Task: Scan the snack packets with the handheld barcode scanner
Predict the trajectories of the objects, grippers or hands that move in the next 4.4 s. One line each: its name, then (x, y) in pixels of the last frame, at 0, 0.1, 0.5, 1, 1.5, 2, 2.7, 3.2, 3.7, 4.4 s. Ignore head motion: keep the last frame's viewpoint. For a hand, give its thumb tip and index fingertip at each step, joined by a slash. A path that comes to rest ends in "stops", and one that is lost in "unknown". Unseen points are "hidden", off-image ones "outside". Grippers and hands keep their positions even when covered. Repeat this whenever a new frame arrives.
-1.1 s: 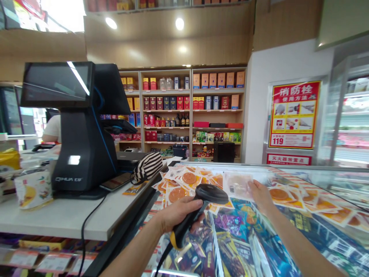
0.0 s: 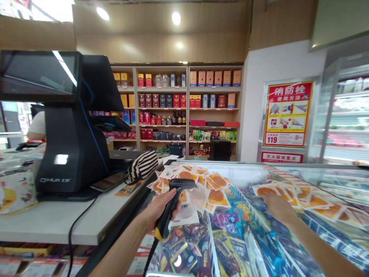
black and yellow barcode scanner: (172, 202) (170, 203) (170, 207) (176, 210) (193, 209) (179, 204) (159, 210) (162, 211) (185, 208) (184, 202)
orange and white snack packet: (267, 192) (269, 191) (275, 192) stops
orange and white snack packet: (217, 198) (217, 198) (215, 200) (232, 185) (238, 183) (256, 181) (263, 196) (263, 196) (263, 196) hidden
orange and white snack packet: (198, 197) (198, 197) (198, 197) (198, 197) (198, 197) (198, 197) (198, 197) (201, 200) (234, 190) (250, 182)
left hand: (176, 188)/(179, 200) (174, 189)/(178, 200) (174, 194)/(177, 205) (181, 196)/(185, 208) (197, 199)/(200, 209) (183, 192)/(185, 202) (163, 199)/(165, 211) (168, 198)/(170, 209) (189, 196)/(191, 208) (189, 191)/(191, 203)
right hand: (269, 200)/(259, 196) (270, 201)/(263, 197) (222, 209)/(214, 194) (245, 183)/(241, 184) (248, 181)/(242, 180) (263, 188)/(255, 179) (223, 193)/(223, 189) (207, 196)/(209, 189) (242, 185)/(239, 186) (255, 182)/(252, 179)

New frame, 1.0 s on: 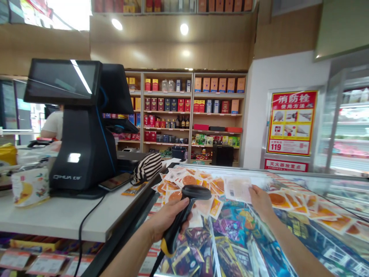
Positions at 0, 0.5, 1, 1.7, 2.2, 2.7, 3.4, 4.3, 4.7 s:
black and yellow barcode scanner: (184, 210) (200, 210) (187, 205) (167, 210) (170, 211) (193, 209) (192, 203) (169, 208) (182, 207)
orange and white snack packet: (238, 189) (243, 188) (261, 187) (268, 203) (268, 203) (268, 203) hidden hidden hidden
orange and white snack packet: (203, 201) (203, 201) (203, 201) (203, 201) (205, 203) (239, 195) (256, 187) (273, 202) (273, 202)
orange and white snack packet: hidden hidden (222, 185) (222, 185) (222, 185) (222, 185) (222, 185) (219, 186) (231, 187)
left hand: (188, 197)/(192, 209) (204, 200)/(207, 211) (191, 194)/(192, 203) (171, 199)/(172, 211) (176, 198)/(177, 210) (196, 198)/(198, 209) (196, 193)/(197, 204) (173, 197)/(173, 209) (186, 195)/(188, 206)
right hand: (250, 189)/(246, 189) (253, 187)/(246, 186) (268, 194)/(260, 186) (227, 198)/(228, 193) (212, 200)/(213, 193) (246, 191)/(243, 191) (260, 188)/(257, 185) (227, 196)/(221, 183) (244, 192)/(240, 190)

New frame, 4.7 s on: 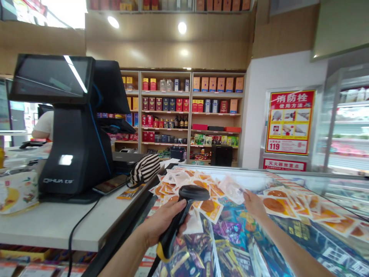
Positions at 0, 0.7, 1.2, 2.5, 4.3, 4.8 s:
black and yellow barcode scanner: (180, 213) (206, 215) (183, 210) (169, 211) (164, 211) (173, 208)
orange and white snack packet: (232, 189) (235, 187) hidden (281, 206) hidden hidden
orange and white snack packet: (210, 208) (210, 208) (210, 208) (197, 202) hidden (281, 201)
orange and white snack packet: hidden hidden hidden hidden (200, 214) (215, 205)
left hand: (184, 199)/(186, 211) (210, 202)/(214, 215) (187, 196)/(189, 208) (175, 196)/(176, 211) (171, 195)/(176, 208) unknown
right hand: (245, 193)/(240, 192) (237, 194)/(234, 192) unknown

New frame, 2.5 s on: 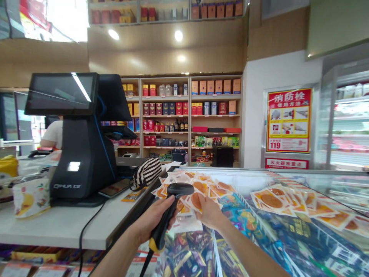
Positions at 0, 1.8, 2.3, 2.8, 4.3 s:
black and yellow barcode scanner: (170, 209) (165, 210) (173, 206) (180, 203) (182, 202)
orange and white snack packet: (197, 202) hidden (275, 197) (275, 197) hidden
orange and white snack packet: hidden (198, 211) (212, 202) (212, 202) (260, 188)

